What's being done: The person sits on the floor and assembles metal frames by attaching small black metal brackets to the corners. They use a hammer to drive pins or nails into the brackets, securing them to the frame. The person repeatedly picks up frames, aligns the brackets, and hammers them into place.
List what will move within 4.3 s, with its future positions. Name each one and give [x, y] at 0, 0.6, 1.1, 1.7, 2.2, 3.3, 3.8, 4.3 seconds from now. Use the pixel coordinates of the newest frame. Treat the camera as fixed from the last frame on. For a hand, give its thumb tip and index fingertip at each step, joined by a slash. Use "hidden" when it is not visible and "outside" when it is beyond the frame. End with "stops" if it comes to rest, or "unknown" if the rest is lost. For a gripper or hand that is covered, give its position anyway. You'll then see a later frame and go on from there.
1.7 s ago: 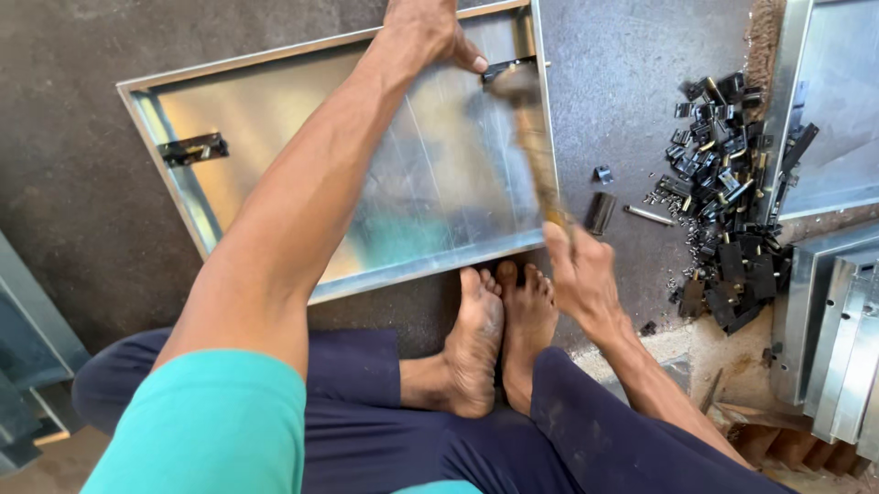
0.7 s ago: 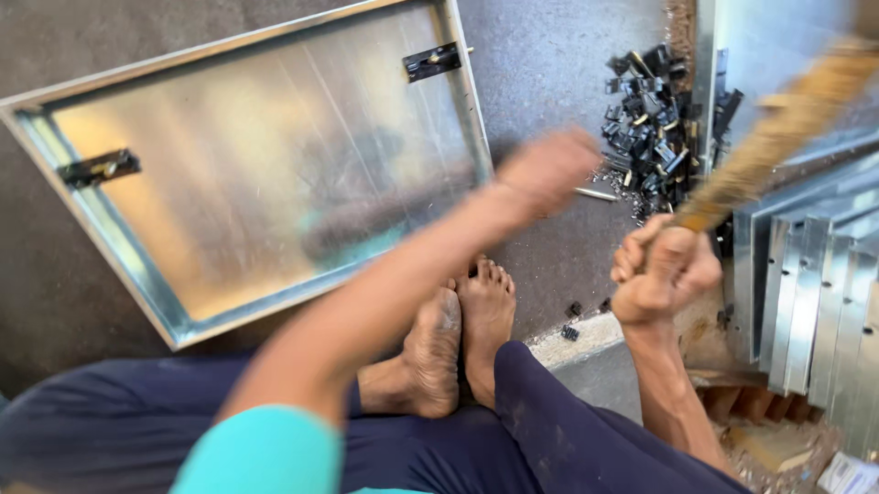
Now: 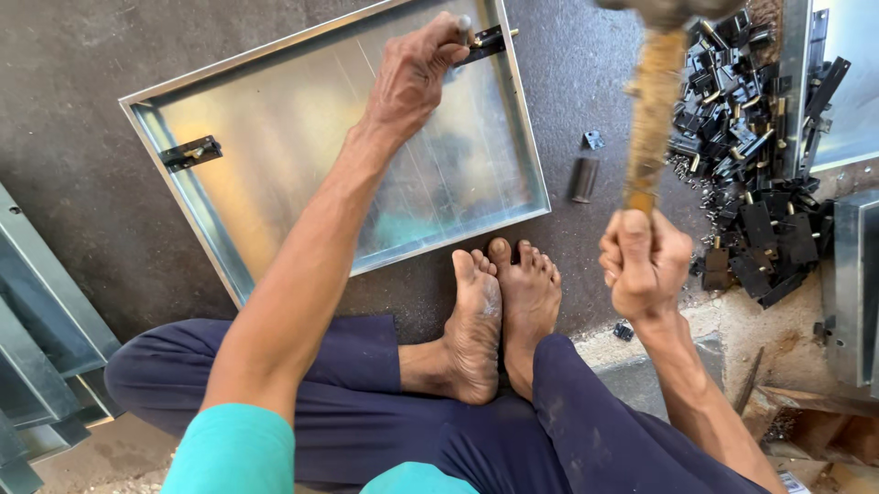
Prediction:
wooden-handled hammer: [655, 103] [571, 106] [535, 117] [714, 11] [649, 121] [574, 164] stops
shallow sheet-metal frame: [336, 151] [336, 151] [339, 149] [355, 142] [343, 142] [317, 211] outside hidden
thin silver metal punch: [463, 27] [458, 46] outside outside hidden hidden hidden hidden
left hand: [470, 46]/[465, 33] [449, 61]/[460, 45] [450, 18]/outside [456, 37]/outside [539, 64]/[492, 7] [324, 275]/[331, 269] outside outside
right hand: [642, 218]/[617, 247] [583, 208]/[586, 230] [570, 198]/[571, 237] [622, 168]/[599, 183] [654, 212]/[645, 251] [472, 311]/[448, 293] outside [372, 203]/[363, 187]

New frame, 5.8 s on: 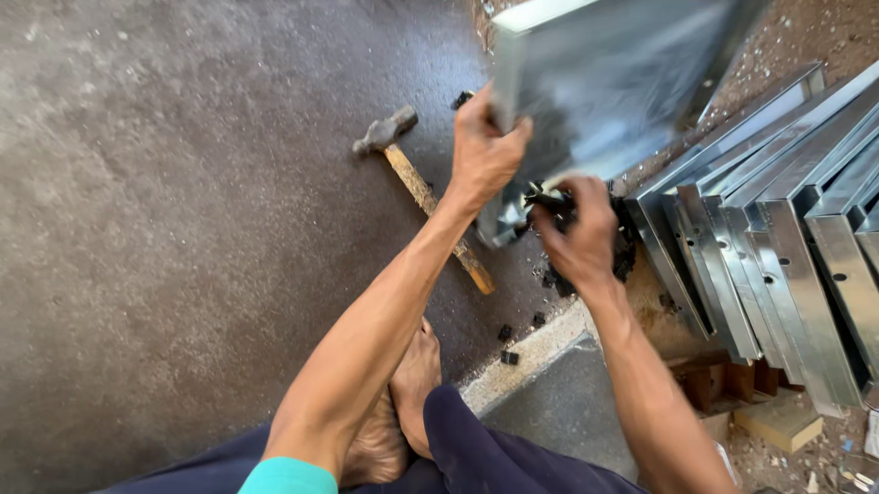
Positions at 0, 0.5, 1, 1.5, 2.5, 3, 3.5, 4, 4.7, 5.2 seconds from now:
shallow sheet-metal frame: [618, 89] [685, 154] [258, 177] [130, 207] [194, 227] [224, 230] [83, 340] stops
black latch bracket with pin: hidden hidden hidden hidden hidden hidden hidden [393, 270] [283, 278] [296, 265]
small black metal clips: hidden hidden [327, 303] [327, 303] [308, 293] [608, 305] hidden hidden hidden hidden
left hand: [526, 122]/[520, 92] [644, 174]/[707, 154] [66, 297]/outside [185, 383]/[160, 356] [242, 303]/[234, 293] [344, 226]/[331, 227] [287, 360]/[261, 353] [416, 306]/[403, 272] [267, 297]/[263, 271] [274, 278]/[275, 270]
right hand: [532, 206]/[551, 184] [582, 171]/[595, 155] [416, 204]/[427, 189] [178, 306]/[141, 266] [311, 261]/[296, 268] [594, 303]/[590, 291] [561, 263]/[562, 247] [493, 242]/[487, 231] [499, 224]/[506, 227] [336, 258]/[334, 249]

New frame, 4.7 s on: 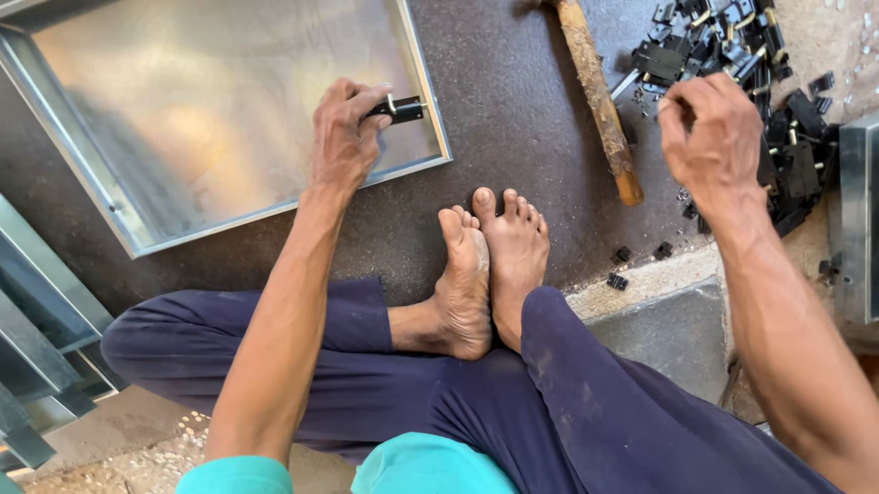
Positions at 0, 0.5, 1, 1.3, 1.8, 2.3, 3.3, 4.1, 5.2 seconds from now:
wooden-handled hammer: [593, 85] [593, 85] [593, 85] [593, 85] [593, 85] [585, 46] [481, 91] [618, 227] [588, 110]
shallow sheet-metal frame: [220, 103] [220, 103] [220, 103] [220, 103] [236, 98] [246, 89] stops
thin silver metal punch: [625, 84] [625, 84] [625, 84] [625, 84] [625, 84] [625, 84] [625, 84] hidden [446, 35]
black latch bracket with pin: [398, 110] [404, 98] [404, 90] [402, 92] [415, 73] [416, 74] [413, 78] [404, 81] [404, 81]
left hand: [385, 118]/[388, 84] [397, 96]/[401, 87] [406, 96]/[409, 87] [409, 115]/[398, 87] [425, 101]/[413, 73] [434, 83]/[406, 89] [423, 85]/[411, 86] [609, 85]/[622, 74] [438, 54]/[436, 30]
right hand: [672, 97]/[675, 106] [473, 84]/[473, 72] [450, 67]/[454, 60] [436, 112]/[464, 123] [447, 88]/[474, 93] [594, 97]/[620, 91] [516, 149]/[535, 176] [626, 277]/[625, 305] [611, 198]/[605, 221]

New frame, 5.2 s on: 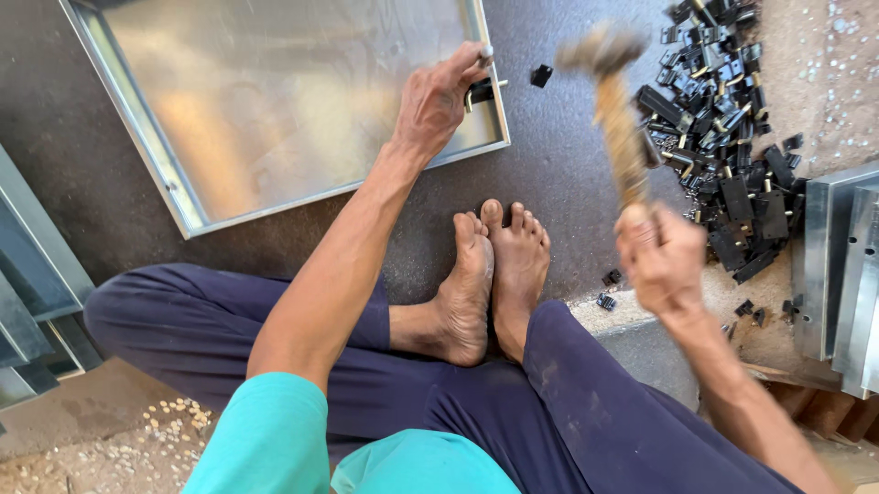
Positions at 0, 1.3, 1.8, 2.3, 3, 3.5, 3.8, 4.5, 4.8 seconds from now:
wooden-handled hammer: [621, 130] [607, 264] [583, 183] [557, 130] [599, 213] [621, 224] stops
thin silver metal punch: [485, 55] [667, 159] stops
thick dark steel cylinder: [647, 148] [628, 90] [483, 61] [472, 70] [552, 123] [658, 120] stops
black latch bracket with pin: [478, 91] [478, 91] [478, 91] [478, 91] [500, 90] [513, 90] [504, 81] [475, 48] [475, 48]
left hand: [479, 70]/[483, 47] [634, 142]/[642, 134] [475, 71]/[484, 50] [475, 77]/[486, 57] [485, 124]/[491, 96] [485, 107]/[485, 80] [476, 101]/[474, 78] [447, 125]/[433, 130] [443, 126]/[413, 112]
right hand: [631, 211]/[619, 234] [610, 309]/[604, 333] [597, 237]/[591, 267] [570, 186]/[580, 216] [616, 265]/[623, 277] [676, 125]/[682, 124] [686, 131]/[688, 131] [525, 156]/[527, 147] [483, 143]/[502, 97]

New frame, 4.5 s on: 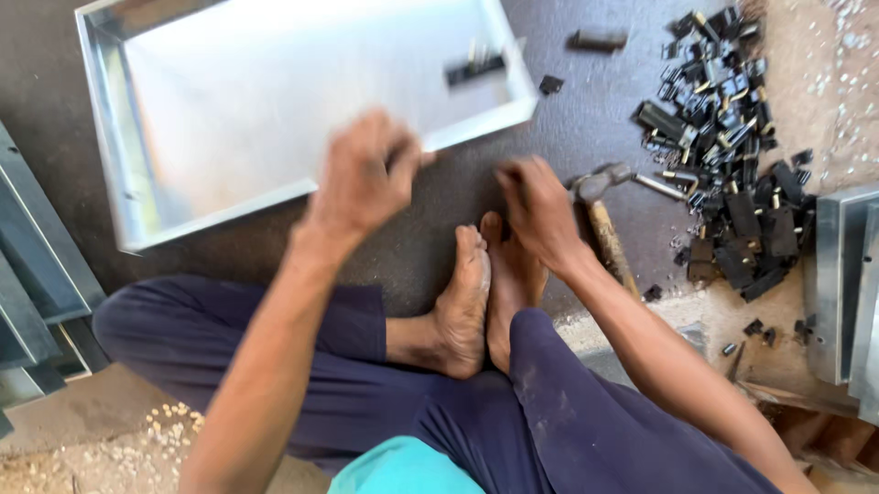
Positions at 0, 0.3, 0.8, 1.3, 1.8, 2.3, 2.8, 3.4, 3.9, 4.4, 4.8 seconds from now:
wooden-handled hammer: [607, 240] [607, 240] [620, 235] [519, 155] [533, 153] [590, 118] [752, 191] [503, 183] [577, 225] [586, 243] [586, 243]
shallow sheet-metal frame: [295, 103] [274, 109] [299, 110] [285, 107] [280, 110] [300, 101] [303, 94] [301, 94] [283, 84] outside [130, 76]
left hand: [426, 148]/[413, 152] [421, 148]/[392, 135] [432, 165]/[419, 161] [431, 167]/[422, 159] [433, 165]/[423, 158] [442, 83]/[411, 72] [450, 81]/[420, 72] [453, 81]/[423, 59] [444, 78]/[426, 66] [292, 20]/outside [220, 203]/[138, 129]
right hand: [505, 178]/[507, 170] [466, 166]/[484, 123] [625, 307]/[643, 307] [522, 216]/[532, 231] [531, 222]/[539, 241] [567, 221]/[557, 235] [606, 226]/[589, 237] [527, 243]/[523, 235] [593, 274]/[612, 276] [450, 164]/[489, 104] [423, 135]/[421, 110]

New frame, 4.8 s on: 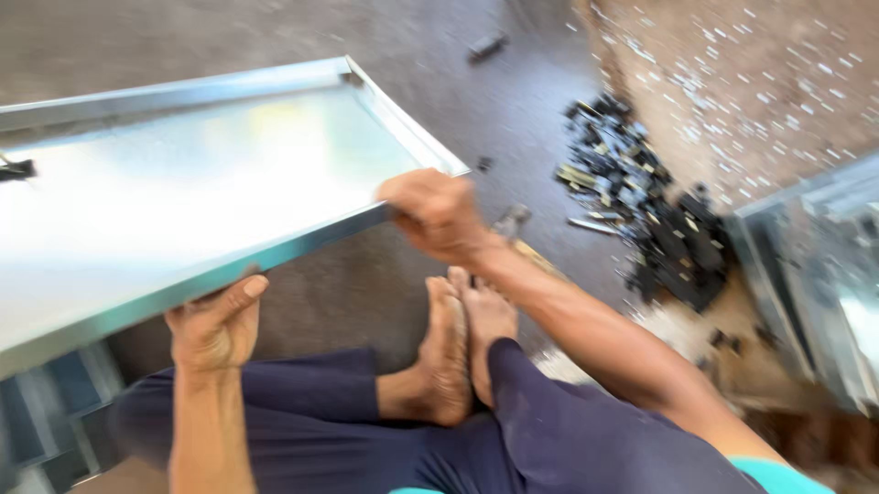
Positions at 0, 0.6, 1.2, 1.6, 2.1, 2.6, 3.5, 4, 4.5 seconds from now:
wooden-handled hammer: [533, 257] [533, 257] [533, 257] [533, 257] [533, 257] [533, 257] [533, 257] [533, 257] [483, 206]
shallow sheet-metal frame: [192, 199] [282, 204] [271, 208] [271, 208] [271, 208] [271, 208] [268, 216] [279, 233] [279, 233]
black latch bracket with pin: hidden hidden [358, 222] [353, 241] [345, 273] [369, 156] [382, 142] [392, 140] [395, 142]
left hand: [250, 279]/[194, 233] [386, 273]/[365, 277] [361, 215]/[351, 207] [349, 249]/[340, 245] [341, 285]/[337, 273] [364, 162]/[360, 153] [377, 154]/[367, 140] [387, 153]/[377, 140] [389, 155]/[380, 142]
right hand: [395, 212]/[390, 195] [576, 188]/[581, 177] [604, 248]/[610, 240] [612, 239]/[619, 236] [591, 222]/[598, 222] [464, 157]/[467, 149] [391, 145]/[401, 146] [504, 273]/[523, 249] [494, 241]/[505, 234]

